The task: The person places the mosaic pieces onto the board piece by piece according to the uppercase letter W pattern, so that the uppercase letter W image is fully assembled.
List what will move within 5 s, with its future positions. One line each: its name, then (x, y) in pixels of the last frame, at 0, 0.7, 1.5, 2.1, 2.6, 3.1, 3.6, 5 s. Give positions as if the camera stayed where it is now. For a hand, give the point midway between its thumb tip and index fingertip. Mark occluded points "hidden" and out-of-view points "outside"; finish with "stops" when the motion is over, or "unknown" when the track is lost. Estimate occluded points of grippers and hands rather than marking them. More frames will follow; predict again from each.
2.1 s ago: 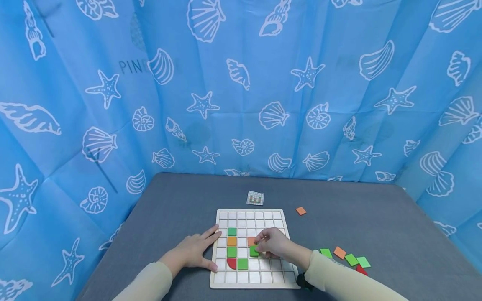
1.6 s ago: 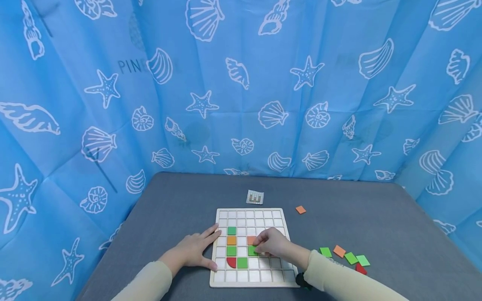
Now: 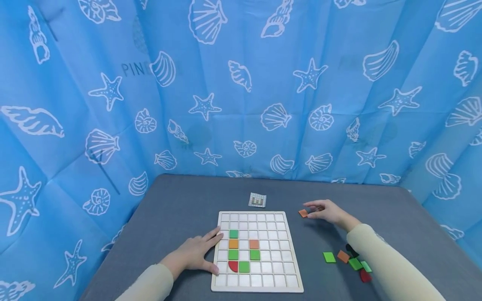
orange square tile: (304, 213) (304, 213) (303, 213) (306, 214) (304, 216) (286, 230) (274, 246) (256, 265)
right hand: (310, 211) (310, 213) (310, 215) (313, 215) (310, 215) (292, 231) (279, 245) (261, 263)

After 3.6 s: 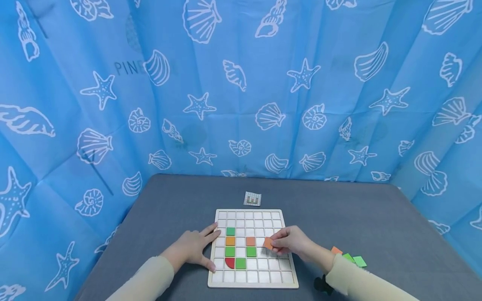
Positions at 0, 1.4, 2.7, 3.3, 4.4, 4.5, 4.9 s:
orange square tile: (269, 243) (252, 263) stops
right hand: (274, 243) (257, 261) (297, 235) (323, 248) (326, 252) stops

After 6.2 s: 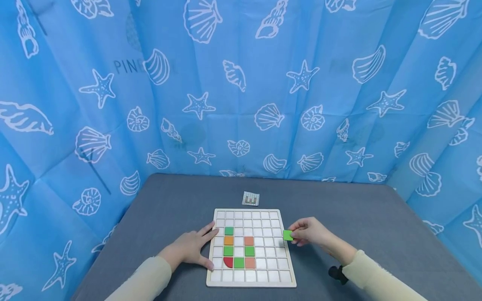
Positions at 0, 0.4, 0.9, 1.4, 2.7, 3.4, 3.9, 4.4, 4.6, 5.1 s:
green square tile: (288, 236) (276, 244) (267, 260) (261, 262) stops
red quarter-circle tile: (354, 270) (354, 270) (354, 270) (354, 270) (354, 270) (354, 269) (352, 268) (347, 261) (339, 249) (324, 236)
right hand: (293, 234) (282, 242) (273, 257) (267, 260) (313, 234) (357, 265) (356, 267) (352, 258) (346, 251) (326, 235)

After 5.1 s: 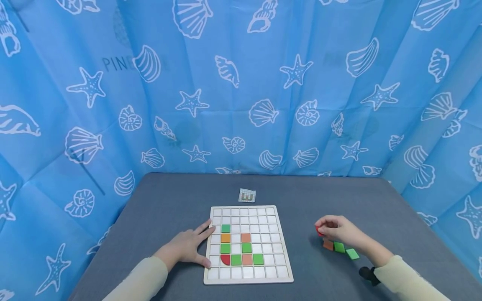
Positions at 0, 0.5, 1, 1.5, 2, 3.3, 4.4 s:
red quarter-circle tile: (320, 231) (310, 232) (301, 232) (289, 242) (274, 256) (268, 258) (268, 258)
right hand: (321, 230) (312, 228) (304, 232) (292, 243) (279, 256) (275, 252) (336, 235)

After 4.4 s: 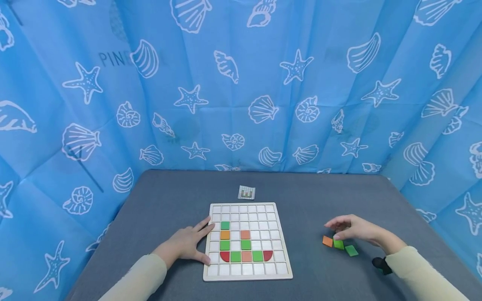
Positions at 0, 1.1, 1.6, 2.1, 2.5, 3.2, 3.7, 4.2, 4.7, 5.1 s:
green square tile: (338, 244) (338, 243) (339, 240) (332, 227) (316, 221) (294, 227) (279, 236) (270, 242) (267, 244) (267, 244)
right hand: (335, 232) (346, 245) (345, 241) (335, 228) (319, 220) (299, 225) (284, 233) (275, 239) (272, 240) (282, 230)

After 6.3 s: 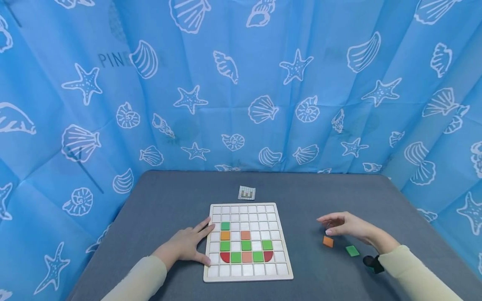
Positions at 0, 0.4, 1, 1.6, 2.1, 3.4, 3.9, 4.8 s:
orange square tile: (328, 242) (328, 242) (328, 242) (330, 240) (332, 239) (298, 215) (286, 217) (266, 234)
right hand: (327, 226) (331, 236) (332, 242) (335, 242) (335, 240) (304, 216) (291, 217) (272, 231)

